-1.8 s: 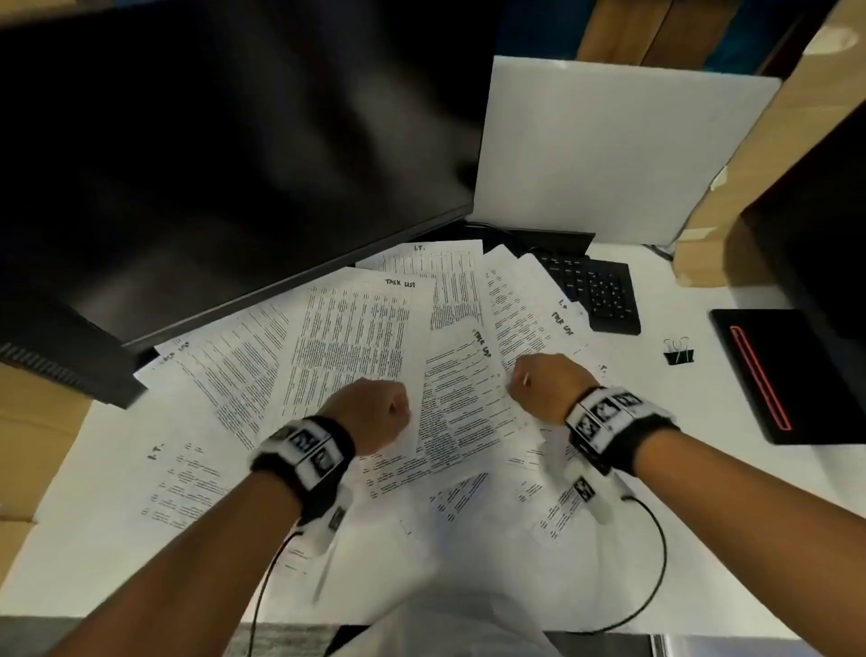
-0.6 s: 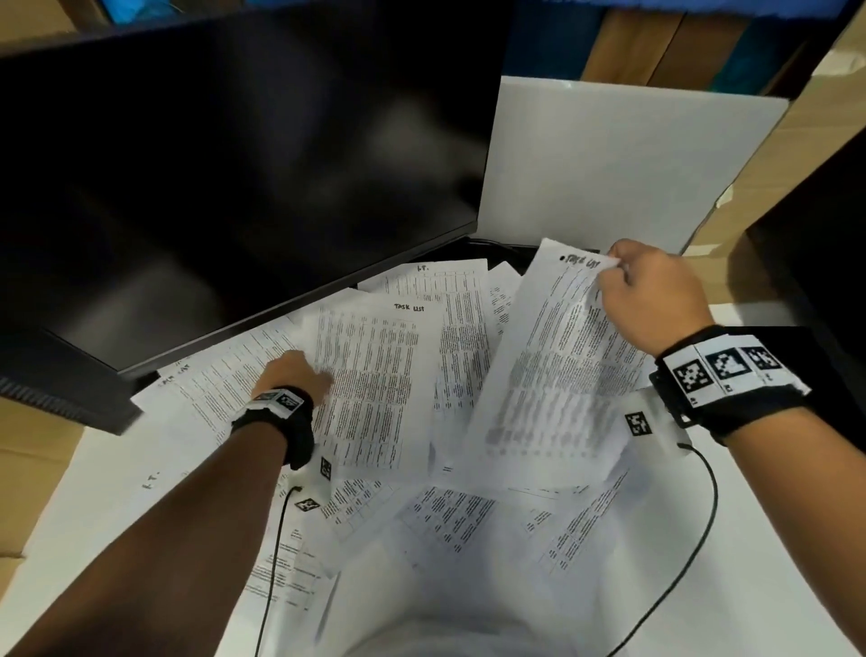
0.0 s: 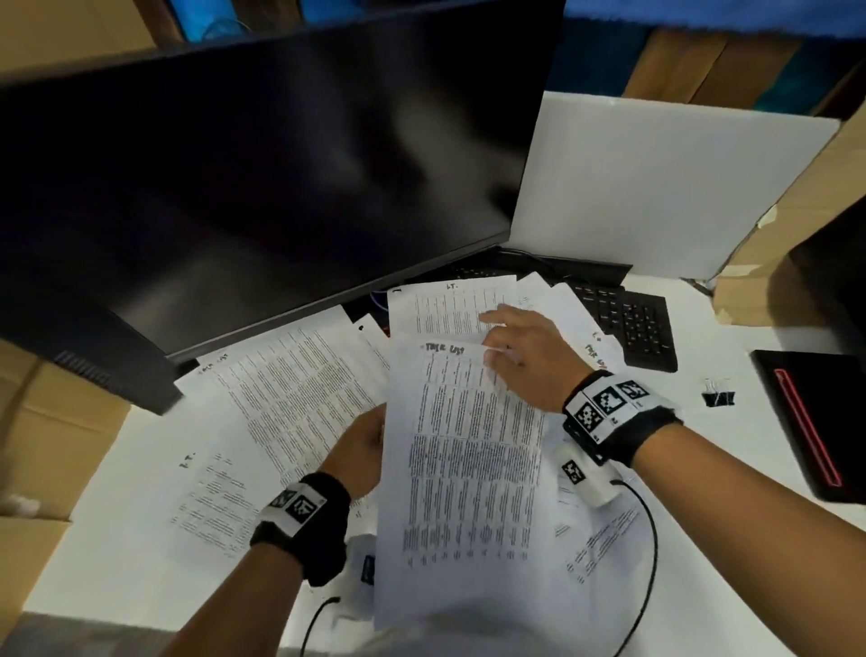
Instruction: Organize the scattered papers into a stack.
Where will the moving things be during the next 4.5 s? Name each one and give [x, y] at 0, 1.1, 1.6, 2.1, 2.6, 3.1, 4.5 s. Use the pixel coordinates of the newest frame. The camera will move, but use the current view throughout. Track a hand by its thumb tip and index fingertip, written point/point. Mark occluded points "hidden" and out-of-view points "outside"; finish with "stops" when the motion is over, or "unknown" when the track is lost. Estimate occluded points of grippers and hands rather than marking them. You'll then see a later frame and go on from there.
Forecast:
bunch of printed papers headed Task List: [467, 467] [416, 452] [412, 457] [379, 443] [348, 408] [320, 312] [550, 338]
left hand: [409, 419]/[410, 445] [245, 392]/[252, 385] [203, 398]/[178, 390] [264, 385]/[272, 400] [271, 335]/[290, 314] [276, 306]/[277, 274] [400, 334]/[402, 315]
right hand: [490, 350]/[481, 355] [460, 397]/[458, 398] [463, 405]/[470, 409] [439, 393]/[441, 403] [430, 343]/[429, 340] [436, 283]/[455, 224] [568, 328]/[574, 300]

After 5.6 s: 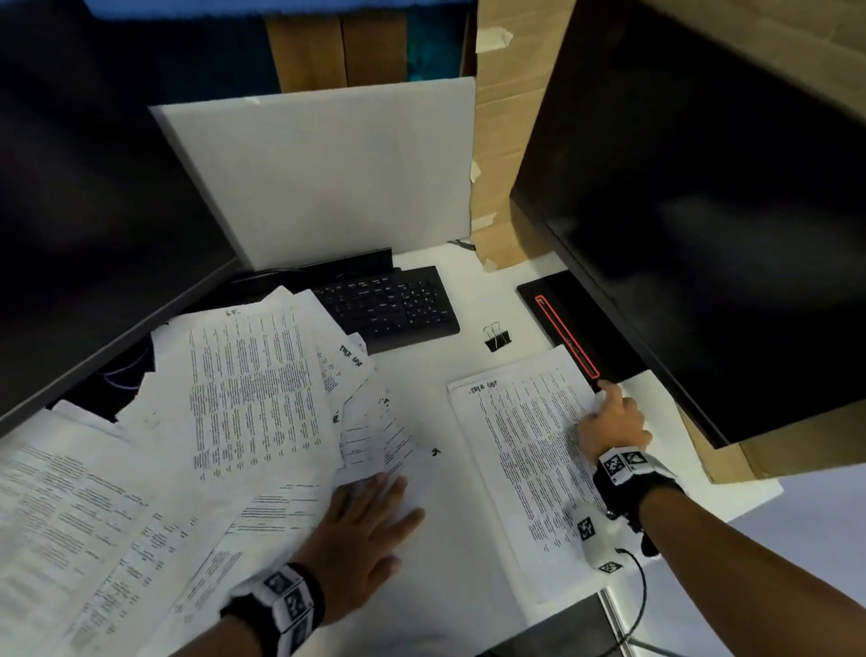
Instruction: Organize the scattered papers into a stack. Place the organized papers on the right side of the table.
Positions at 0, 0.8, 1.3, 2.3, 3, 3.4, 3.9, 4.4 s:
bunch of printed papers headed Task List: [539, 461] [430, 559] stops
bunch of printed papers headed I.T.: [250, 386] [250, 386] [250, 386] [400, 281] [334, 269] [356, 365] [355, 307] [288, 265]
left hand: [393, 569]/[412, 518] [384, 590]/[407, 536] [383, 587]/[405, 538] [279, 245]/[286, 243] [182, 187]/[210, 183] [236, 244]/[262, 256] [237, 205]/[265, 216] [150, 183]/[165, 230]
right hand: [588, 423]/[600, 387] [404, 447]/[421, 453] [414, 455]/[414, 450] [443, 166]/[428, 171] [420, 388]/[417, 396] [440, 244]/[439, 243] [401, 118]/[399, 135] [378, 169]/[363, 184]

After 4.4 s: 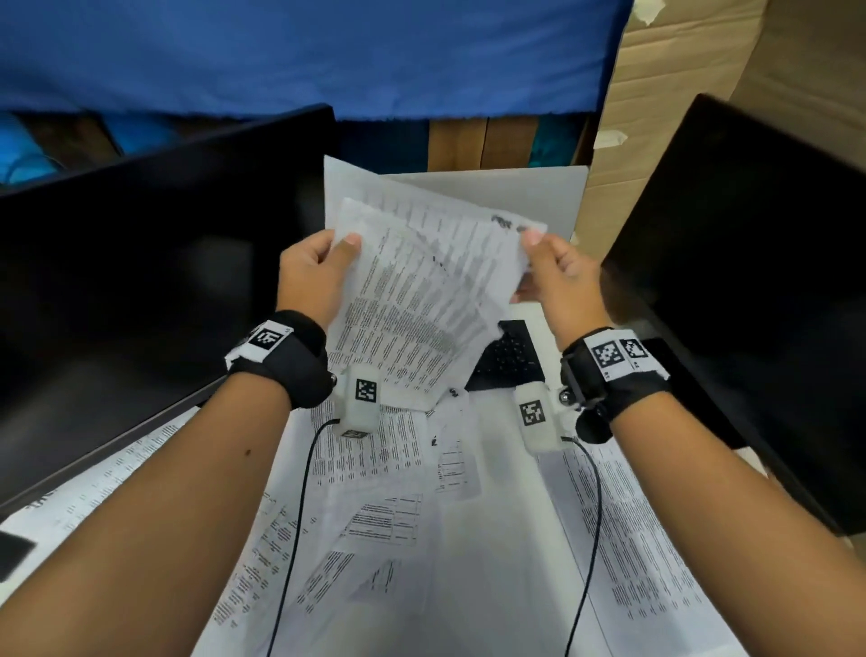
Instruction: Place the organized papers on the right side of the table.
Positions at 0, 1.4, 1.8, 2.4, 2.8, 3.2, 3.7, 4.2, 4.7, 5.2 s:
bunch of printed papers headed I.T.: [413, 305] [348, 320] [340, 326] [341, 333] [384, 345] [437, 354] [438, 367] [424, 356] [430, 361] [439, 372]
left hand: [358, 235]/[358, 269] [232, 234]/[250, 238] [226, 245]/[243, 248] [226, 256]/[239, 255] [287, 266]/[300, 274] [351, 269]/[356, 272] [345, 291]/[358, 285] [341, 334]/[339, 330] [360, 353]/[362, 340] [366, 363]/[369, 357]
right hand: [527, 238]/[511, 248] [382, 440]/[419, 421] [392, 446]/[437, 409] [407, 429]/[403, 425] [489, 383]/[479, 373] [510, 372]/[500, 359] [512, 331]/[507, 315] [496, 347]/[494, 318] [495, 354]/[487, 340] [504, 365]/[495, 345]

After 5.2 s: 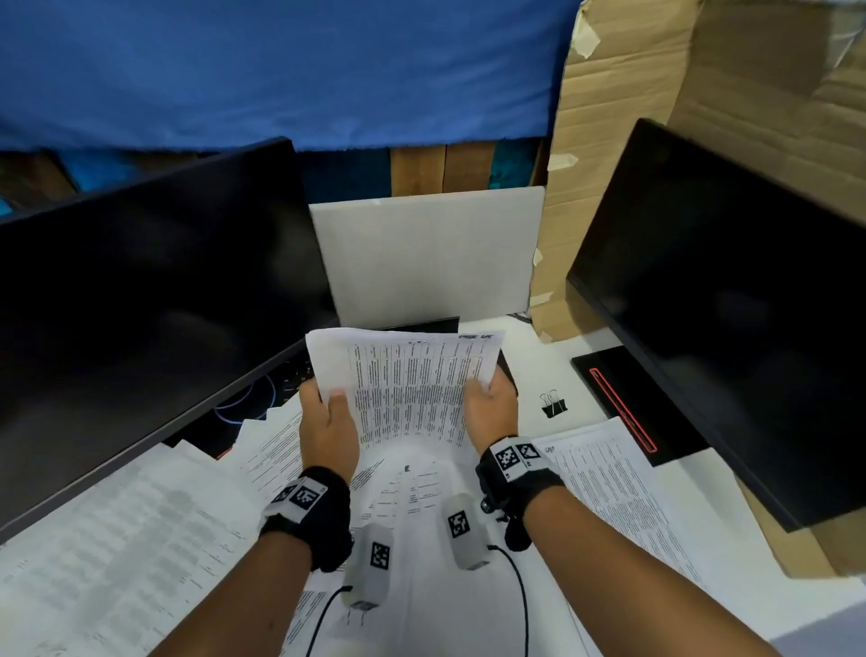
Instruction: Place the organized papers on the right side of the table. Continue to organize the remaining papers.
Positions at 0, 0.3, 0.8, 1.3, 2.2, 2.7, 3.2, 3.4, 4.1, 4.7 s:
bunch of printed papers headed I.T.: [409, 393] [513, 398] [609, 528] [588, 522] [574, 379] [576, 412] [583, 520] [583, 508] stops
left hand: [334, 389]/[338, 383] [428, 381]/[437, 384] [540, 505]/[538, 513] [525, 483]/[496, 478] [502, 364]/[510, 348] [498, 400]/[501, 395] [496, 484]/[496, 492] [431, 452]/[443, 455] [348, 507]/[344, 501] [347, 508]/[346, 506]
right hand: [472, 382]/[462, 363] [581, 367]/[580, 338] [657, 493]/[650, 466] [624, 475]/[615, 464] [624, 376]/[623, 358] [638, 388]/[640, 364] [613, 458]/[630, 424] [511, 431]/[496, 434] [377, 457]/[391, 458] [391, 474]/[389, 478]

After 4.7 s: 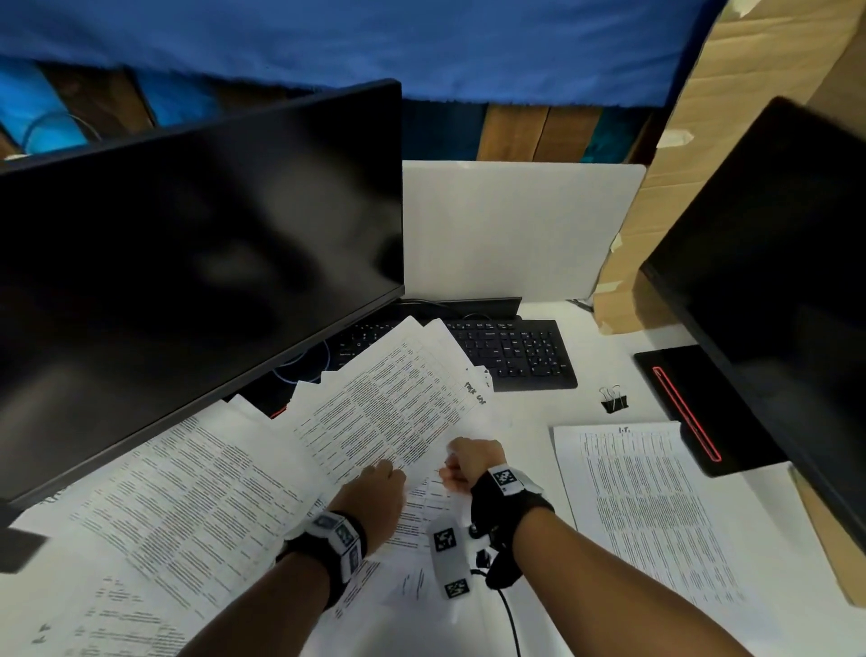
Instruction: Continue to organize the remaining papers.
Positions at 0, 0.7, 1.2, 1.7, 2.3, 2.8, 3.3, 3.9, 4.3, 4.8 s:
bunch of printed papers headed Task List: [382, 413] [534, 400] [543, 393] [531, 390] [464, 348] [400, 407] [336, 479] [333, 494] [319, 502] [323, 465]
left hand: [406, 482]/[402, 480] [362, 429]/[371, 403] [385, 452]/[391, 398] [393, 412]/[385, 411] [377, 342]/[385, 340] [318, 400]/[318, 383] [199, 497]/[211, 493] [107, 515]/[60, 517] [107, 486]/[115, 492] [192, 467]/[225, 442]
right hand: [450, 453]/[447, 457] [574, 435]/[566, 426] [559, 430]/[553, 430] [561, 421]/[559, 420] [495, 373]/[502, 369] [439, 368]/[451, 347] [365, 454]/[364, 450] [358, 449]/[366, 457] [343, 454]/[363, 456] [352, 426]/[345, 422]

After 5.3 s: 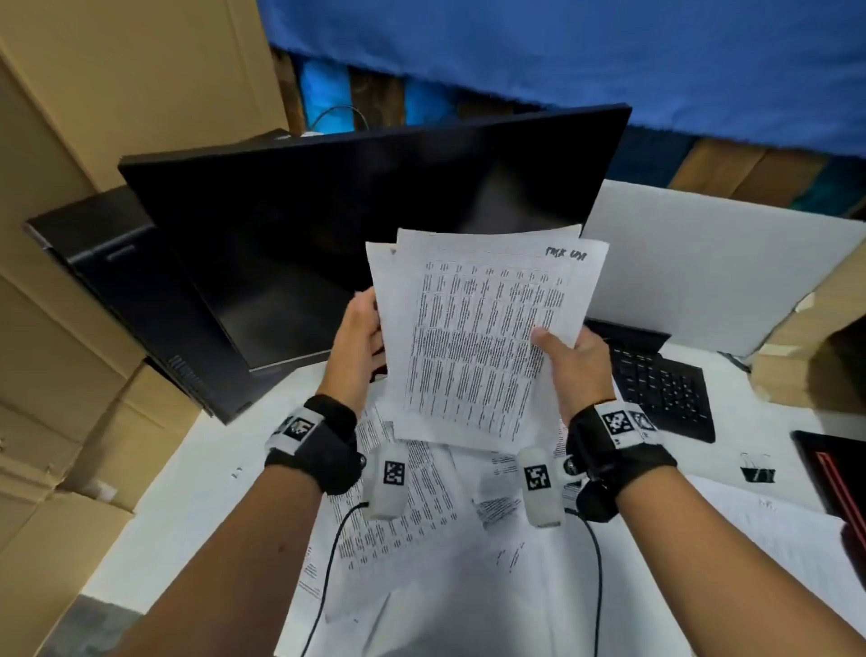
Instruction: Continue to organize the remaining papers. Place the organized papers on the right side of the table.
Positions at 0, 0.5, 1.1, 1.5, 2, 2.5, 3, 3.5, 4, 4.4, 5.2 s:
bunch of printed papers headed Task List: [484, 345] [473, 368] [470, 387] [471, 394] [489, 422] [740, 572] [762, 614] [749, 611] [747, 555] stops
printed sheet headed I.T.: [399, 501] [399, 501] [399, 501] [399, 501] [399, 501] [399, 501] [399, 501] [399, 501] [399, 501] [379, 479] [398, 515]
left hand: [371, 288]/[400, 288] [400, 339]/[405, 327] [400, 357]/[406, 355] [409, 380]/[418, 368] [426, 383]/[434, 374] [660, 521]/[667, 536] [702, 568]/[691, 578] [689, 563]/[676, 550] [481, 449]/[489, 446] [303, 431]/[299, 389] [260, 440]/[281, 429]
right hand: [535, 332]/[535, 316] [545, 353]/[542, 325] [544, 360]/[542, 336] [548, 393]/[537, 367] [588, 393]/[574, 394] outside/[865, 535] outside [865, 590]/outside [574, 453]/[559, 453] [438, 525]/[413, 497] [442, 437]/[428, 441]

